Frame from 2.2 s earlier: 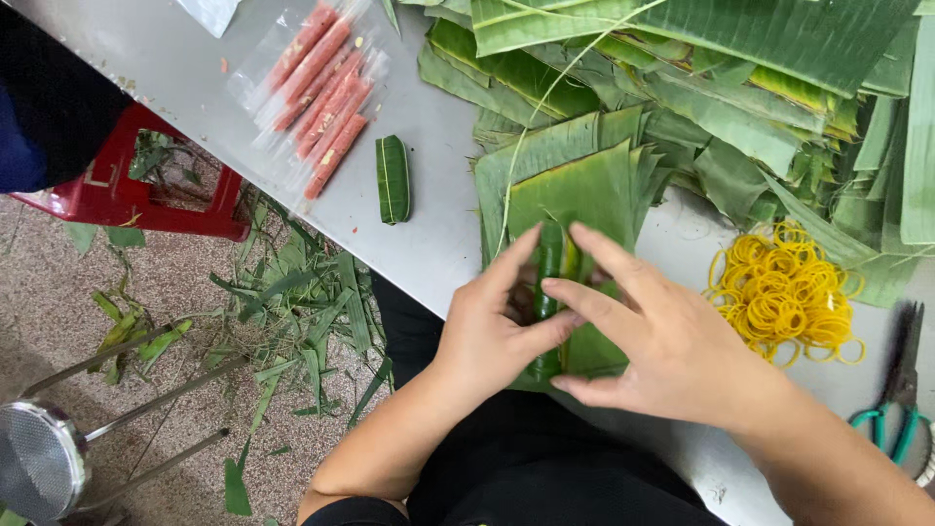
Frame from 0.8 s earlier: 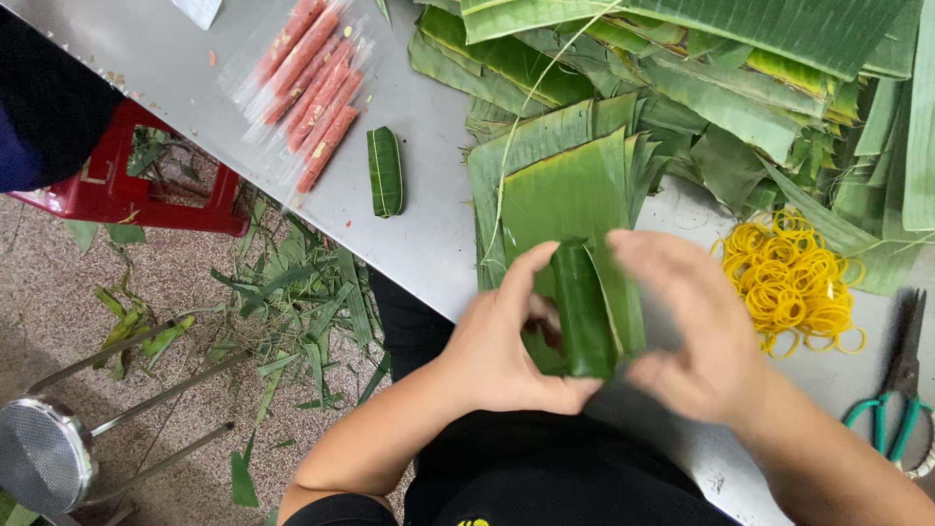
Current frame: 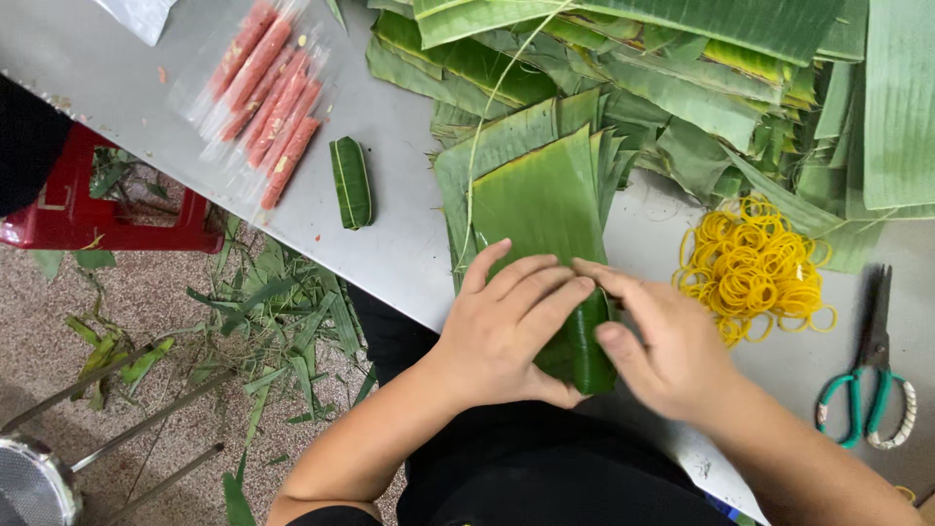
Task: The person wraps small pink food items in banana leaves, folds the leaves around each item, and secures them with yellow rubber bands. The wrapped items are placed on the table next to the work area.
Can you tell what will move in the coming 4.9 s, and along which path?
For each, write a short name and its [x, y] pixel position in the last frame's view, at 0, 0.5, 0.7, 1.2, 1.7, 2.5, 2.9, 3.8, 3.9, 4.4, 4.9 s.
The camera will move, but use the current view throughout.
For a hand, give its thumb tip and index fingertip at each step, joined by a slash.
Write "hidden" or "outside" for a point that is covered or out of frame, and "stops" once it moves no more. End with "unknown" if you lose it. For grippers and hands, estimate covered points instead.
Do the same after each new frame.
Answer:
banana leaf parcel: [590, 339] [581, 321] [574, 335] [525, 297] [430, 273] [538, 311] [557, 309] [320, 184] [301, 200] stops
narrow banana leaf piece: hidden hidden hidden hidden hidden hidden hidden [698, 10] [551, 141] [116, 322] [436, 356]
yellow rubber band: hidden [684, 248] [613, 313] [545, 296] [506, 327] [587, 320] [587, 313] hidden hidden hidden hidden
left hand: [586, 375]/[580, 278] [583, 382]/[558, 254] [574, 420]/[575, 264] [552, 340]/[517, 232] [416, 316]/[469, 202] [580, 368]/[524, 251] [575, 371]/[552, 235] [382, 227]/[344, 186] [408, 286]/[448, 204] [70, 333]/[26, 283] [412, 391]/[430, 354]
right hand: [604, 321]/[595, 281] [680, 264]/[695, 260] [628, 317]/[628, 301] [582, 368]/[573, 353] [549, 403]/[564, 380] [584, 347]/[543, 299] [592, 317]/[564, 268] [696, 62]/[740, 11] [633, 189]/[647, 166] [795, 172]/[724, 200] [486, 368]/[440, 280]

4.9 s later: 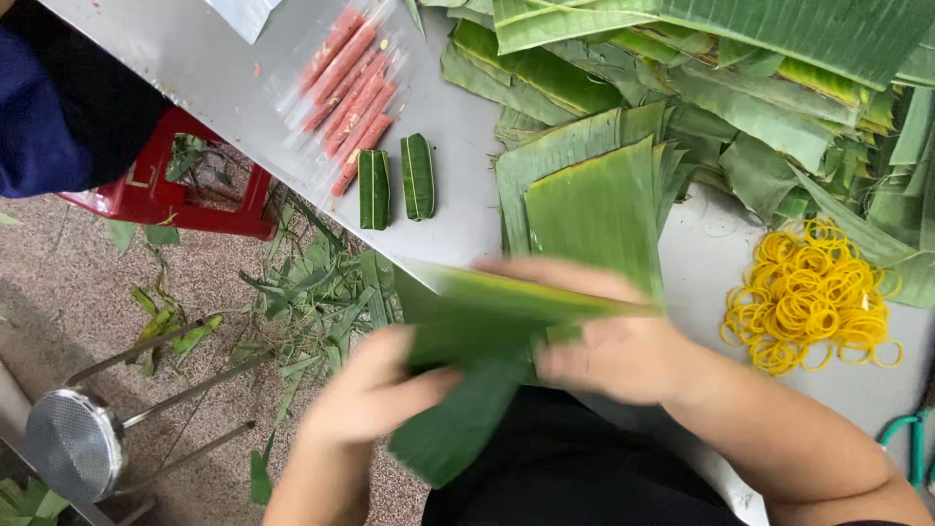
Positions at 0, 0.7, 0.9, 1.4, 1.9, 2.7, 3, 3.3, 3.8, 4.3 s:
banana leaf parcel: [374, 188] [374, 188] [374, 188] [374, 188] [419, 151] [401, 144] stops
banana leaf wrapper: [593, 226] [593, 226] [593, 226] [530, 234] [535, 221] stops
narrow banana leaf piece: [482, 351] [608, 356] [622, 356] [594, 249] [583, 246] [589, 251] [589, 251] [589, 251] [591, 245] [591, 226]
pink meat stick in plastic: [359, 152] [359, 152] [359, 152] [359, 152] [355, 148] [554, 292] [573, 298] [591, 288] hidden hidden
left hand: [452, 385]/[470, 351] [621, 381]/[607, 362] [619, 377]/[596, 365] [550, 379]/[554, 318] [393, 163]/[375, 143] [516, 288]/[544, 274] [533, 295]/[515, 302] [558, 312]/[554, 287] [573, 280]/[570, 261] [567, 270]/[571, 247]
right hand: [544, 361]/[500, 275] [615, 360]/[639, 334] [646, 354]/[631, 321] [608, 326]/[582, 300] [584, 334]/[554, 301] [606, 316]/[596, 318] [614, 315]/[629, 338] [596, 314]/[612, 302] [607, 291]/[611, 270] [604, 283]/[599, 253]

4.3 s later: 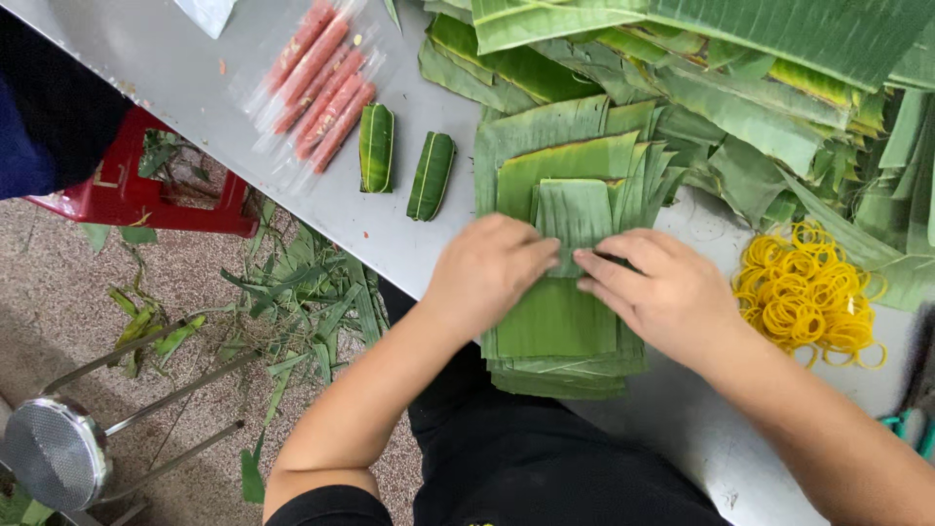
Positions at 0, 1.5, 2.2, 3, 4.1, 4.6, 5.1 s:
banana leaf wrapper: [555, 300] [555, 300] [564, 245] [570, 183] [603, 329] [594, 333] [607, 351]
narrow banana leaf piece: [573, 231] [556, 255] hidden hidden hidden hidden hidden
left hand: [550, 274]/[554, 251] [544, 282]/[538, 256] [555, 257]/[556, 233] [549, 212]/[563, 160] [573, 398]/[592, 252] [599, 374]/[590, 286] [605, 379]/[618, 317]
right hand: [588, 287]/[582, 257] [581, 285]/[572, 253] [582, 261]/[582, 236] [582, 212]/[579, 164] [604, 394]/[600, 287] [592, 388]/[577, 323] [591, 402]/[583, 353]

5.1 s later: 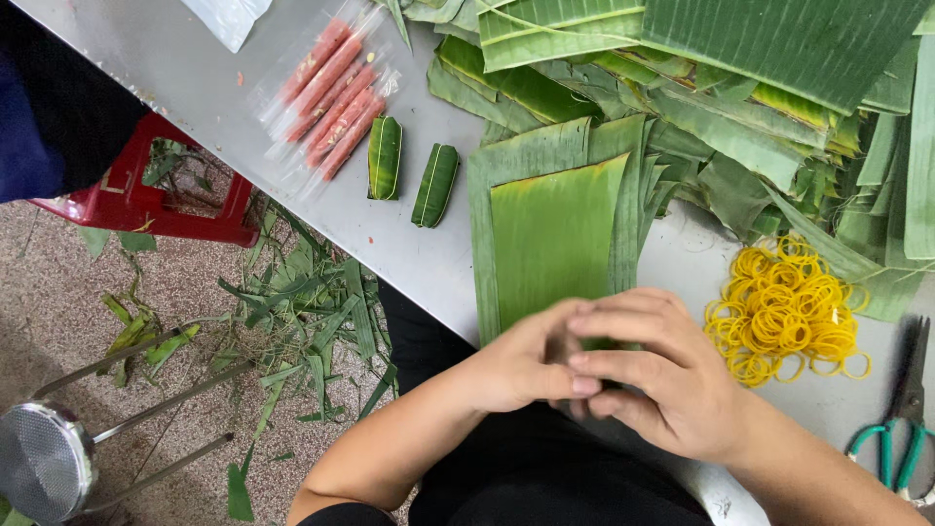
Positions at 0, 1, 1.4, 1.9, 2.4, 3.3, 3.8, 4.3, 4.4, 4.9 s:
banana leaf wrapper: [602, 355] [613, 371] [627, 389] [595, 366] [566, 309] [572, 310] [544, 390] [392, 164] [390, 164] [380, 186]
yellow rubber band: hidden hidden [748, 314] [608, 314] [556, 308] [565, 322] [565, 389] hidden hidden hidden
left hand: [600, 382]/[612, 323] [619, 428]/[604, 306] [608, 459]/[614, 314] [577, 419]/[578, 297] [566, 380]/[584, 255] [597, 361]/[556, 248] [535, 456]/[583, 319] [429, 231]/[410, 154] [426, 230]/[411, 158] [588, 367]/[609, 308]
right hand: [586, 404]/[580, 355] [774, 308]/[794, 295] [754, 323]/[757, 302] [621, 355]/[609, 351] [564, 395]/[577, 380] [599, 368]/[576, 318] [609, 334]/[589, 348] [640, 319]/[643, 306] [708, 318]/[714, 304] [753, 98]/[822, 17]

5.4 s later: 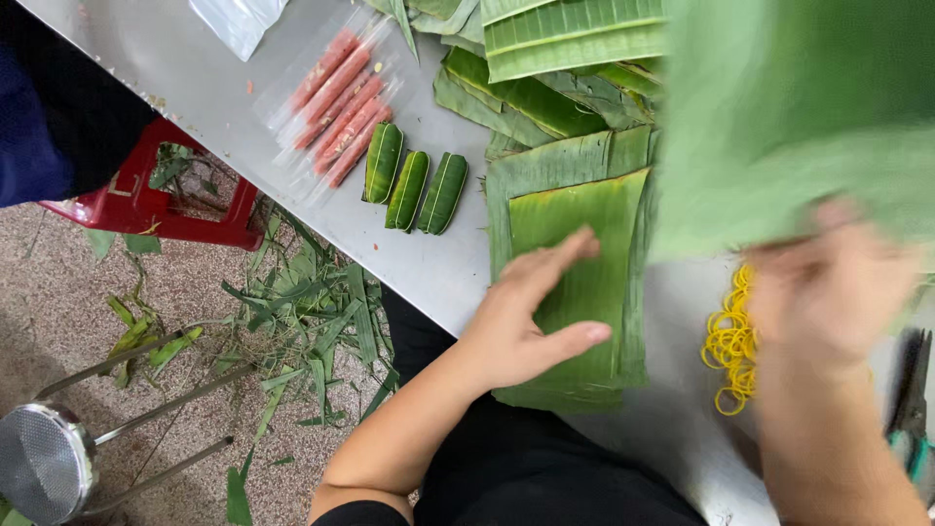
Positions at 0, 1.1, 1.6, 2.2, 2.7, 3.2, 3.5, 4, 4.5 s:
large banana leaf: [796, 131] [554, 261] [540, 268] [560, 261] stops
torn banana leaf strip: hidden hidden hidden [482, 190] [362, 301] [402, 247] [446, 284] [519, 345] [530, 379]
left hand: [595, 336]/[578, 238] [522, 272]/[531, 247] [494, 277]/[498, 246] [494, 236]/[466, 196] [394, 268]/[413, 241] [438, 281]/[433, 260] [483, 337]/[489, 314] [530, 325]/[557, 299] [537, 332]/[558, 318]
right hand: [837, 199]/[838, 170] [632, 305]/[632, 287] [651, 314]/[626, 315] [846, 393]/[848, 390] [554, 341]/[535, 359] [432, 472]/[410, 464] [507, 360]/[507, 256] [581, 351]/[561, 324] [558, 354]/[542, 340]

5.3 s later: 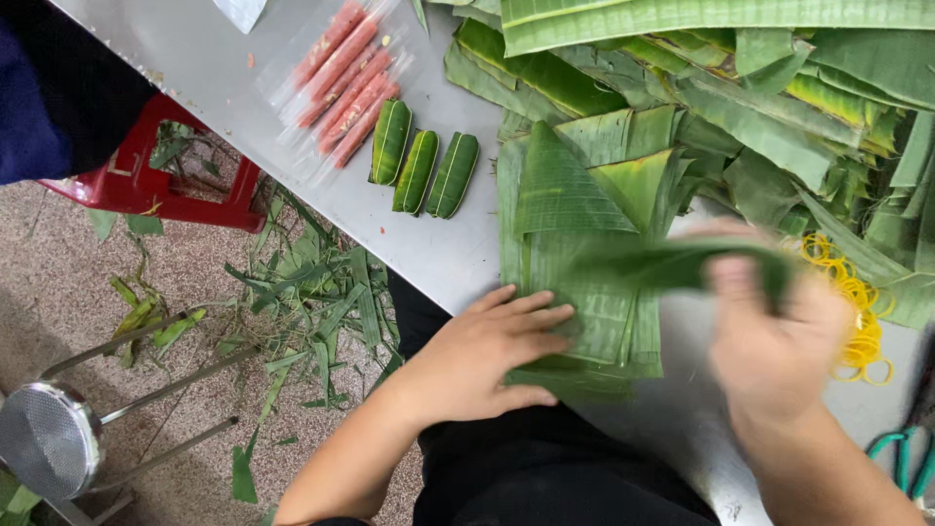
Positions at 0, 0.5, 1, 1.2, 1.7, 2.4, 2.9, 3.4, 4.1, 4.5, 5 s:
pink meat stick in plastic: [342, 57] [342, 57] [342, 57] [348, 37] [544, 259] [592, 267] hidden hidden hidden hidden hidden
large banana leaf: [581, 226] [601, 151] [601, 151] [601, 151] [601, 151] [601, 151] [601, 151] [599, 280] [596, 242] [598, 218] [611, 179]
torn banana leaf strip: [687, 266] [594, 211] [574, 235] [579, 234] [583, 235] [583, 235] [588, 245] [584, 233] hidden hidden hidden
left hand: [550, 402]/[569, 345] [559, 371]/[572, 338] [363, 104]/[361, 75] [348, 61]/[337, 43] [527, 258]/[538, 239] [565, 312]/[564, 268] [576, 288]/[578, 258] [566, 372]/[577, 341] [572, 319]/[578, 288] [580, 262]/[575, 240] [586, 230]/[586, 195]
right hand: [723, 250]/[703, 232] [606, 260]/[578, 224] [574, 302]/[556, 256] [572, 303]/[556, 254] [597, 290]/[590, 271] [605, 318]/[611, 276] [609, 286]/[610, 253] [611, 269]/[608, 232] [600, 324]/[597, 287] [605, 281]/[608, 254] [608, 238]/[610, 192]

